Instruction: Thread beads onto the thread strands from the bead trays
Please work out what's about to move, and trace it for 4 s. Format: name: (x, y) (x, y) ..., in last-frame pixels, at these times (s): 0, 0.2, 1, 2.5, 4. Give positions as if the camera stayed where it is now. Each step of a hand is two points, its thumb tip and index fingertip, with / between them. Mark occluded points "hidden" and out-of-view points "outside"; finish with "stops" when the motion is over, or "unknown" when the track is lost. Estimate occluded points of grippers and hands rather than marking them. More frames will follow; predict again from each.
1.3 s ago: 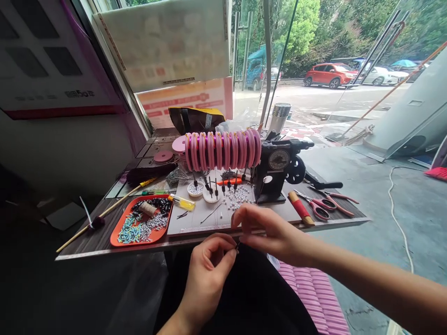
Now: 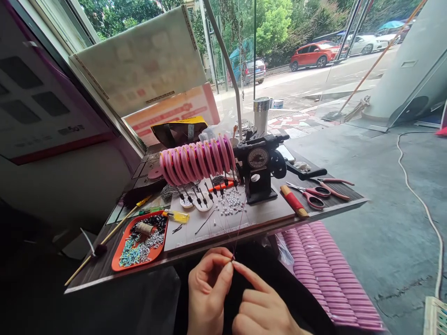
right hand: (230, 331)/outside (232, 330)/outside (234, 325)/(243, 332) (238, 267)/(233, 256) (239, 262)/(240, 262)

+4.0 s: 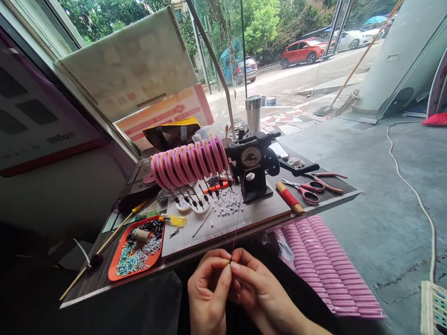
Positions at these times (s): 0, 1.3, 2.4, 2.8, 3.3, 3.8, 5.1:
thin pink thread with small beaded fitting: (230, 260) (231, 260) (235, 269) (230, 273) (207, 253) (223, 267) (226, 268)
left hand: (232, 267)/(233, 269) (231, 266)/(234, 270) (234, 272)/(231, 269) (231, 271)/(235, 278) (209, 267)/(222, 263) (222, 272)/(220, 269) (228, 271)/(224, 273)
right hand: (235, 265)/(237, 264) (234, 262)/(237, 263) (249, 287)/(239, 286) (237, 291)/(232, 302) (193, 250)/(194, 256) (230, 294)/(231, 294) (234, 298)/(234, 296)

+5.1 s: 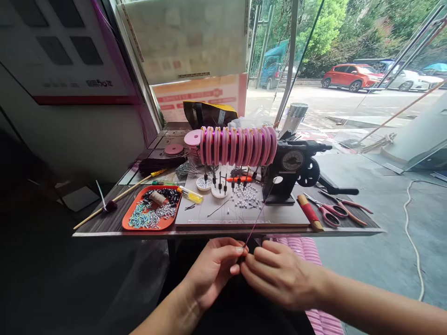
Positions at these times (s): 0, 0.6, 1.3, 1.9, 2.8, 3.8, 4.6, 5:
thin pink thread with small beaded fitting: (244, 248) (224, 236) (253, 252) (260, 257) (261, 264) stops
left hand: (245, 251)/(243, 251) (226, 243)/(233, 240) (253, 256)/(253, 255) (258, 259)/(257, 256) (259, 264)/(260, 269) (256, 262)/(259, 267) (260, 263)/(260, 267) (261, 263)/(260, 266)
right hand: (250, 275)/(245, 275) (219, 230)/(217, 234) (268, 271)/(257, 270) (260, 265)/(257, 271) (267, 286)/(271, 300) (272, 259)/(276, 270) (267, 261)/(277, 273) (270, 259)/(279, 272)

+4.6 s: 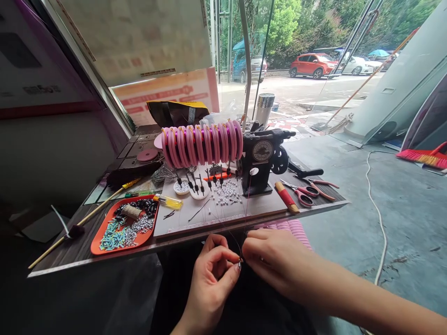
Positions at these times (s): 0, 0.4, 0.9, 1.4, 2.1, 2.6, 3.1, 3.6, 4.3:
left hand: (241, 264)/(242, 268) (242, 263)/(241, 267) (242, 263)/(240, 267) (244, 263)/(243, 268) (236, 274)/(236, 269) (243, 268)/(238, 270) (241, 264)/(236, 256) (243, 264)/(236, 263) (239, 255)/(241, 259)
right hand: (248, 260)/(257, 270) (249, 258)/(259, 269) (253, 256)/(262, 270) (247, 257)/(253, 267) (234, 254)/(233, 262) (234, 259)/(235, 270) (239, 272)/(232, 273) (233, 269)/(232, 276) (252, 238)/(257, 243)

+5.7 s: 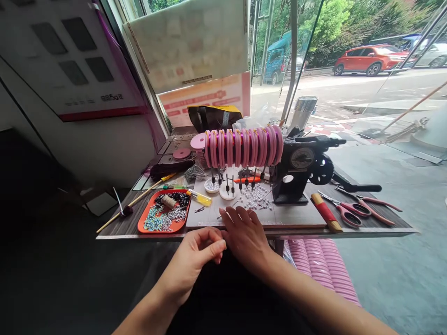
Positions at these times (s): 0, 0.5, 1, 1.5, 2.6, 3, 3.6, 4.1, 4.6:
thin pink thread with small beaded fitting: (225, 238) (219, 245) (225, 252) (232, 261) (205, 293) (197, 301) (200, 310) hidden hidden
long metal needle: (232, 217) (239, 246) (239, 251) (226, 273) hidden hidden hidden hidden hidden
wooden rod with red wrapping: (325, 212) (325, 212) (325, 212) (325, 212) (325, 212) (325, 212) (324, 210) (204, 287) (194, 313)
left hand: (233, 243)/(223, 254) (219, 233)/(221, 236) (223, 242)/(225, 242) (228, 256)/(230, 254) (202, 307)/outside (195, 319)/outside (192, 333)/outside outside (183, 313)/outside
right hand: (227, 226)/(219, 214) (253, 242)/(248, 242) (260, 242)/(255, 245) (250, 279)/(240, 270) (248, 219)/(270, 243) (271, 266)/(270, 279) (331, 219)/(330, 217) (201, 316)/(199, 280) (209, 300)/(215, 308)

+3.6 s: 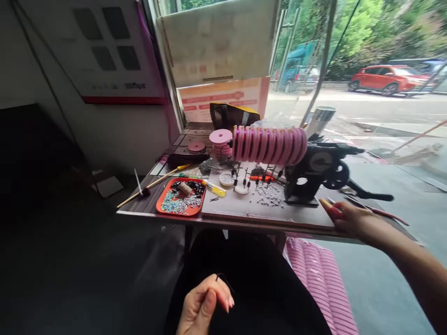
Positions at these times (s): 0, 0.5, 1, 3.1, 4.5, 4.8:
thin pink thread with small beaded fitting: (218, 277) hidden hidden (243, 283) (230, 273) (229, 275)
wooden rod with red wrapping: (332, 211) (220, 261) (217, 275) (293, 242) (324, 214) (324, 214)
pink-handled needle-nose pliers: (381, 212) (381, 212) (381, 212) (381, 212) (328, 285) (268, 276)
left hand: (212, 293)/(228, 320) (218, 318)/outside (211, 271)/(202, 295) (236, 271)/(243, 284) (235, 271)/(232, 281) (231, 274)/(230, 283)
right hand: (338, 220)/(337, 219) (215, 285)/(216, 253) (226, 269)/(232, 277) (292, 244)/(288, 250) (329, 290)/(313, 271) (274, 278)/(271, 285)

